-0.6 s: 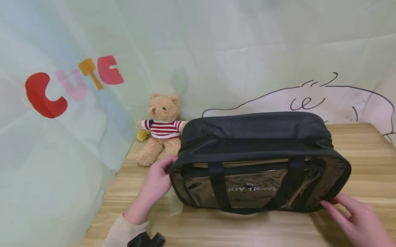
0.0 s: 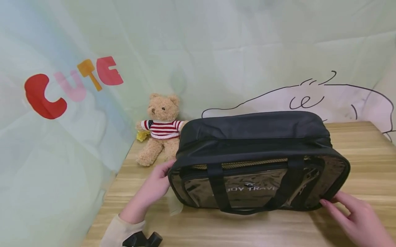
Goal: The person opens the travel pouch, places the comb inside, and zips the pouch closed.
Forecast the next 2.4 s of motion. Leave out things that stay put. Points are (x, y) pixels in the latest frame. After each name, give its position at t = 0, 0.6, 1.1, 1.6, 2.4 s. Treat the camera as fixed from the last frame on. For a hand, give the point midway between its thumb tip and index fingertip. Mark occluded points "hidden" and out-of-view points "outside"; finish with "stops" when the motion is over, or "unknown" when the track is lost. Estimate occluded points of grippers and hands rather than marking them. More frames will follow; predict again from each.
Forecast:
left hand: (178, 169) (166, 161) (165, 151) (174, 140) (203, 136)

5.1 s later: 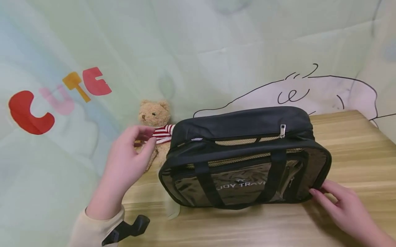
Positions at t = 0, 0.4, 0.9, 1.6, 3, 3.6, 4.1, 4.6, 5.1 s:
pale green comb: (170, 204) (170, 204) (170, 204) (169, 204) (155, 180) (150, 152) (187, 136) (229, 141) hidden
left hand: (151, 135) (155, 171) (159, 180) (164, 185) (147, 185) (136, 160) (174, 143) (212, 140) (224, 141)

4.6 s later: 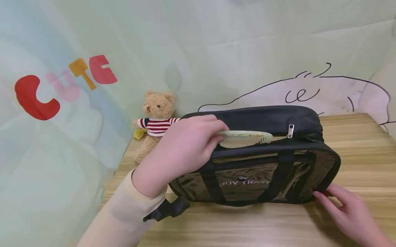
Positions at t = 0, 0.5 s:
left hand: (218, 136) (230, 137)

